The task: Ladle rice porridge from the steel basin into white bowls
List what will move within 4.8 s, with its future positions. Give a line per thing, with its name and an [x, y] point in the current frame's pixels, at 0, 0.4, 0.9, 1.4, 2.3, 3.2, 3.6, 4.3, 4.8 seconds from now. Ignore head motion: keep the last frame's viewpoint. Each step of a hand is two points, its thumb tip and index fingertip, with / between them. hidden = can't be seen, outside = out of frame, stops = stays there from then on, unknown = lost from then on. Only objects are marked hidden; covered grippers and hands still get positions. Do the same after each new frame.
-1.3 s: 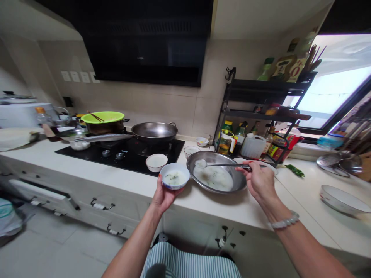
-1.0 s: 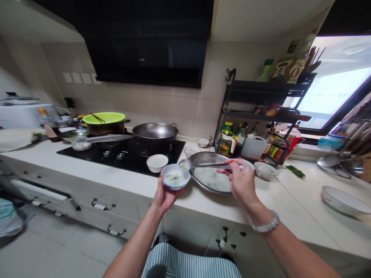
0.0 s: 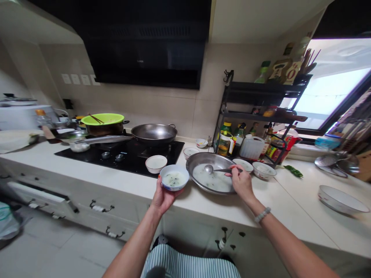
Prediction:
steel ladle: [224, 170] [224, 171] [228, 173] [228, 169] [209, 172] [228, 175] [230, 175] [230, 172] [207, 168]
right hand: [232, 166]/[230, 168] [239, 166]/[237, 169] [243, 168]/[242, 171] [245, 165]/[244, 167] [231, 175]/[223, 172] [243, 171]/[241, 173] [247, 171]/[244, 173] [248, 167]/[247, 170] [227, 163]/[221, 165]

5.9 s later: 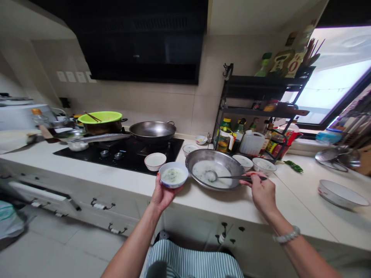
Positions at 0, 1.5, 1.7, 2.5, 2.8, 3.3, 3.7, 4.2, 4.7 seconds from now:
steel ladle: [234, 178] [234, 171] [229, 165] [215, 169] [234, 172] [235, 174] [237, 174] [236, 174] [231, 167]
right hand: [250, 172]/[247, 174] [253, 166]/[252, 169] [248, 161]/[247, 163] [237, 168]/[231, 168] [247, 168]/[244, 171] [250, 170]/[247, 172] [254, 170]/[252, 172] [252, 171]/[250, 172] [249, 163]/[248, 166]

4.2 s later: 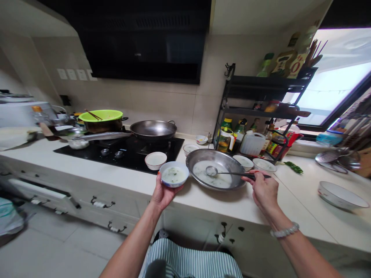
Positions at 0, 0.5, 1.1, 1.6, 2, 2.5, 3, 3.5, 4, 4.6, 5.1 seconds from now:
steel ladle: [236, 174] [232, 167] [202, 172] [223, 168] [234, 174] [234, 175] [235, 173] [235, 173] [235, 173] [229, 162] [202, 171]
right hand: [253, 171]/[250, 172] [250, 163]/[249, 166] [218, 175]/[211, 173] [243, 166]/[238, 168] [245, 172]/[242, 174] [250, 171]/[249, 173] [252, 170]/[250, 172] [252, 169]/[251, 172] [253, 169]/[251, 171] [248, 158]/[246, 161] [220, 177]/[212, 175]

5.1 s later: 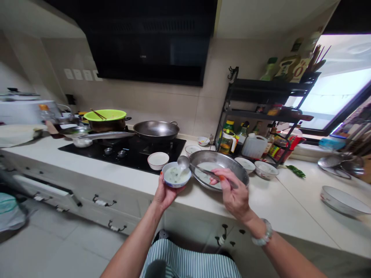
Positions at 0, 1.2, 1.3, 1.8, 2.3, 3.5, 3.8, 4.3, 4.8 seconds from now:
steel ladle: [205, 171] [235, 177] [235, 177] [236, 177] [236, 179] [224, 170] [237, 175] [235, 176] [232, 174]
right hand: [222, 178]/[215, 176] [251, 174]/[248, 175] [252, 174]/[249, 175] [254, 174]/[251, 176] [253, 174]/[251, 176] [245, 170]/[238, 170] [250, 173]/[247, 175] [252, 173]/[249, 175] [250, 170]/[249, 172]

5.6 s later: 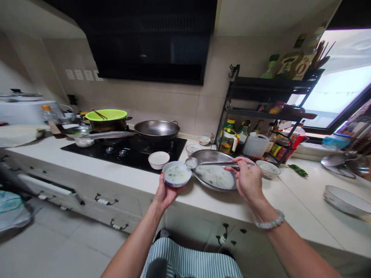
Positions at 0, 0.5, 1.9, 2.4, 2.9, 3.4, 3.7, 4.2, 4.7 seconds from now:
steel ladle: [217, 163] [203, 172] [226, 170] [227, 169] [217, 163] [214, 167] [231, 167] [230, 171] [231, 171]
right hand: [237, 157]/[234, 161] [218, 178]/[211, 176] [242, 164]/[242, 168] [244, 163]/[244, 167] [235, 157]/[233, 160] [232, 169]/[227, 168] [243, 163]/[241, 166] [245, 165]/[245, 169] [247, 165]/[246, 169]

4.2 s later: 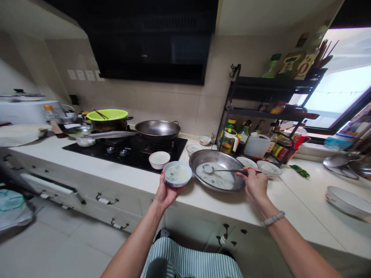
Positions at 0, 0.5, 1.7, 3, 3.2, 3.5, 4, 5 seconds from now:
steel ladle: [231, 171] [231, 171] [210, 166] [231, 172] [232, 172] [232, 171] [231, 164] [228, 164]
right hand: [246, 165]/[245, 169] [247, 165]/[247, 169] [227, 166]/[221, 166] [249, 167]/[248, 170] [249, 167]/[249, 170] [249, 166]/[250, 169] [249, 157]/[249, 161] [248, 162]/[243, 164]

